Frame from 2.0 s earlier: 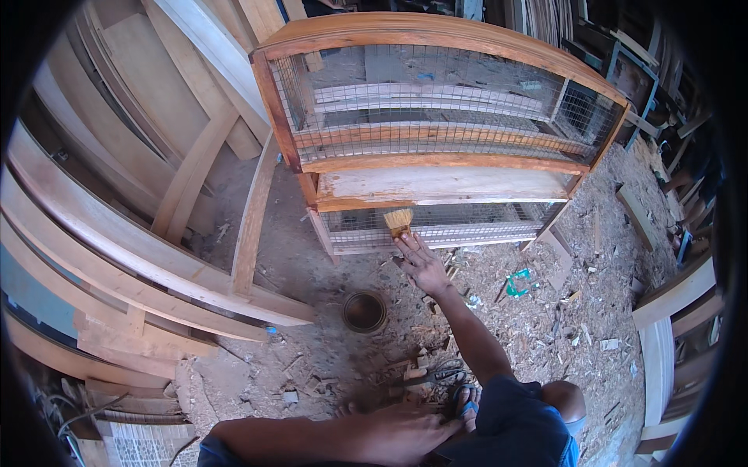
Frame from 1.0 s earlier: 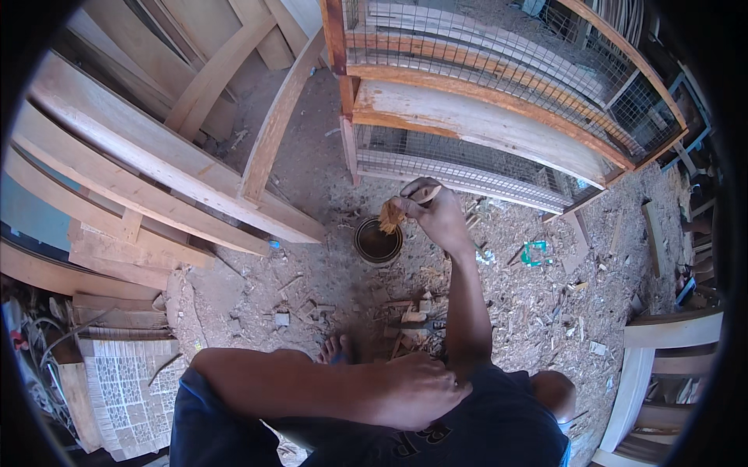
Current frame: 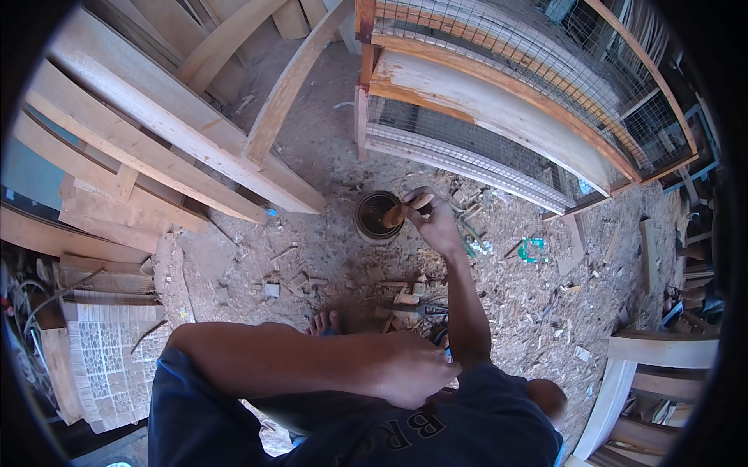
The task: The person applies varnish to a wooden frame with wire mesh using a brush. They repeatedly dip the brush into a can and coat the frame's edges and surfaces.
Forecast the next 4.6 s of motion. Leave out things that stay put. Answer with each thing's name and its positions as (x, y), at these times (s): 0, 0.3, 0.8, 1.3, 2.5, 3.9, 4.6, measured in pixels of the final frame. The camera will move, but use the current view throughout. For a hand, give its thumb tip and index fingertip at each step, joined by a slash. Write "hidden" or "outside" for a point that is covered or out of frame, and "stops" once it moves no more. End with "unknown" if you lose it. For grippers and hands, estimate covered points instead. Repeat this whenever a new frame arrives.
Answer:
wooden-handled paintbrush: (404, 210) (411, 211) (423, 212) (426, 211) (524, 134) (520, 159) (431, 120)
left hand: (416, 389)/(450, 364) (416, 386)/(435, 371) (415, 391)/(446, 363) (417, 389)/(438, 367) (415, 389)/(442, 358) (410, 391)/(435, 362) (415, 373)/(445, 342)
right hand: (405, 207)/(407, 201) (415, 208)/(413, 200) (430, 206)/(430, 193) (437, 203)/(439, 193) (533, 130)/(541, 137) (545, 173)/(534, 172) (413, 139)/(426, 132)

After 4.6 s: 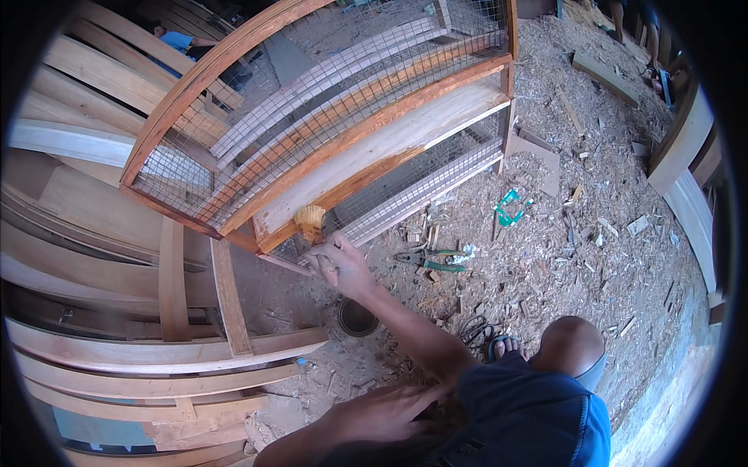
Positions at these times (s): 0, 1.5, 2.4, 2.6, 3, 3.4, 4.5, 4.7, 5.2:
wooden-handled paintbrush: (312, 233) (498, 131) (450, 134) (409, 157) (489, 105) (363, 173) (511, 101) (519, 94) (512, 99)
left hand: (436, 426)/(453, 383) (435, 421)/(444, 381) (440, 409)/(447, 371) (439, 410)/(446, 372) (436, 412)/(442, 374) (438, 407)/(447, 369) (445, 399)/(445, 366) stops
right hand: (315, 257)/(317, 246) (478, 139)/(486, 136) (449, 121)/(454, 135) (404, 144)/(413, 155) (484, 90)/(494, 97) (363, 161)/(371, 164) (516, 87)/(518, 99) (518, 84)/(524, 91) (515, 88)/(520, 96)

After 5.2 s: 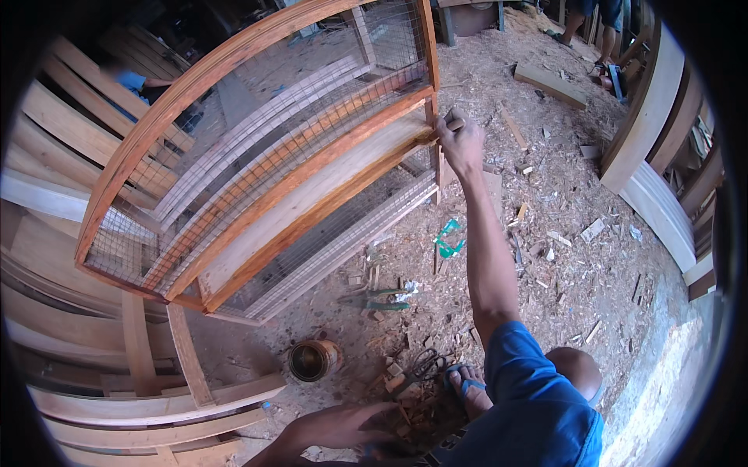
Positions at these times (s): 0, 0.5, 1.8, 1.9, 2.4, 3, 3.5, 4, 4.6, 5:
wooden-handled paintbrush: (437, 132) (362, 181) (406, 166) (426, 153) (424, 156) (444, 148) (378, 191) (435, 151) (328, 226) (449, 149)
left hand: (390, 438)/(395, 405) (391, 432)/(396, 399) (385, 429)/(385, 398) (384, 430)/(385, 399) (383, 424)/(381, 396) (384, 419)/(383, 393) (386, 418)/(384, 391) unknown
right hand: (440, 120)/(446, 127) (362, 171)/(368, 178) (417, 181)/(414, 162) (436, 166)/(435, 149) (412, 173)/(416, 165) (430, 156)/(432, 155) (382, 197)/(383, 193) (416, 164)/(421, 158) (332, 236)/(329, 231) (440, 154)/(443, 152)

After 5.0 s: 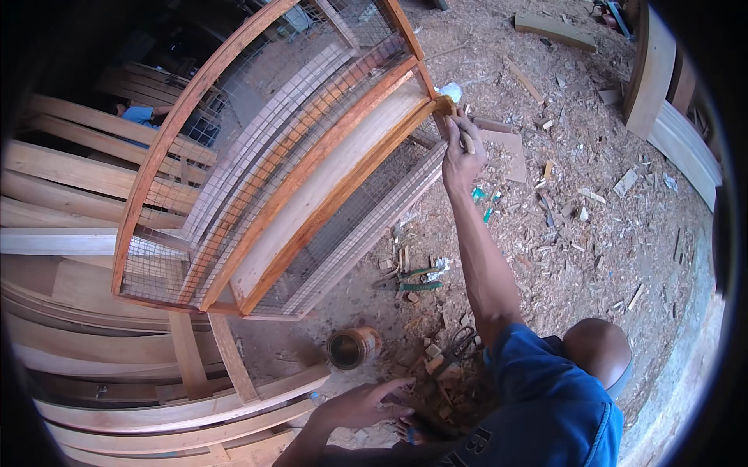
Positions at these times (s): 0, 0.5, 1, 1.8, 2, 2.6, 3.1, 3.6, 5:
wooden-handled paintbrush: (451, 117) (273, 327) (378, 261) (344, 344) (352, 342) (342, 345) (342, 338) (349, 332) (258, 264)
left hand: (411, 411)/(412, 380) (408, 408)/(404, 384) (412, 435)/(413, 403) (505, 464)/(510, 456) outside/(511, 462) (504, 455)/(510, 448) (501, 440)/(503, 434) (495, 431)/(491, 430) (479, 428)/(483, 416)
right hand: (443, 124)/(446, 121) (281, 343)/(279, 336) (370, 273)/(378, 253) (345, 347)/(345, 339) (352, 349)/(350, 340) (335, 337)/(334, 329) (345, 334)/(344, 331) (347, 311)/(350, 311) (253, 250)/(256, 251)

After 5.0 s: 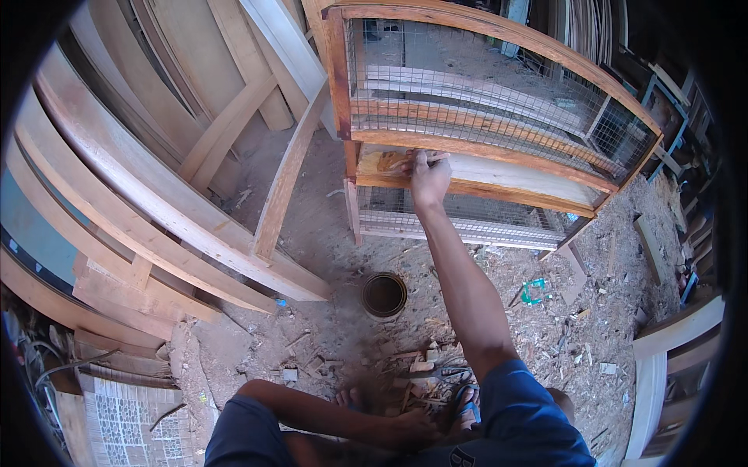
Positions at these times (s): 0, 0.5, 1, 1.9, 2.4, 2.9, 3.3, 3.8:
wooden-handled paintbrush: (406, 162) (505, 179) (580, 191) (534, 181) (597, 195) (578, 198) stops
left hand: (420, 446)/(428, 437) (417, 445)/(427, 437) (417, 431)/(427, 421) (413, 416)/(419, 410) (411, 421)/(429, 415) (408, 416)/(428, 409) stops
right hand: (419, 150)/(417, 153) (518, 166)/(514, 174) (579, 185)/(581, 185) (549, 173)/(544, 184) (599, 190)/(603, 194) (564, 198)/(565, 193) (569, 201)/(571, 195) (561, 193)/(565, 191)

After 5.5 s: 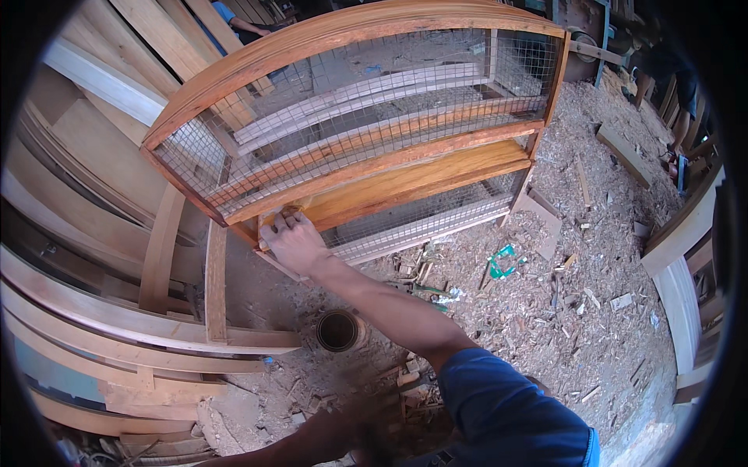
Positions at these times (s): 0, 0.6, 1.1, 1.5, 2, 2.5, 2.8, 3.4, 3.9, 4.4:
wooden-handled paintbrush: (284, 215) (304, 205) (304, 210) (289, 222) (332, 213) (370, 197) (263, 253) (344, 205) (470, 189) (347, 303)
left hand: (360, 443)/(361, 423) (376, 448)/(393, 411) (380, 454)/(388, 415) (381, 448)/(396, 412) (373, 457)/(394, 423) (375, 447)/(395, 411) (375, 440)/(390, 403) (371, 452)/(387, 413) (377, 442)/(396, 404) (386, 445)/(398, 414)
right hand: (276, 237)/(274, 225) (310, 215)/(307, 209) (297, 216)/(301, 213) (287, 226)/(285, 221) (342, 220)/(340, 217) (367, 200)/(371, 204) (264, 253)/(271, 253) (343, 200)/(348, 202) (468, 189)/(475, 188) (347, 301)/(348, 293)

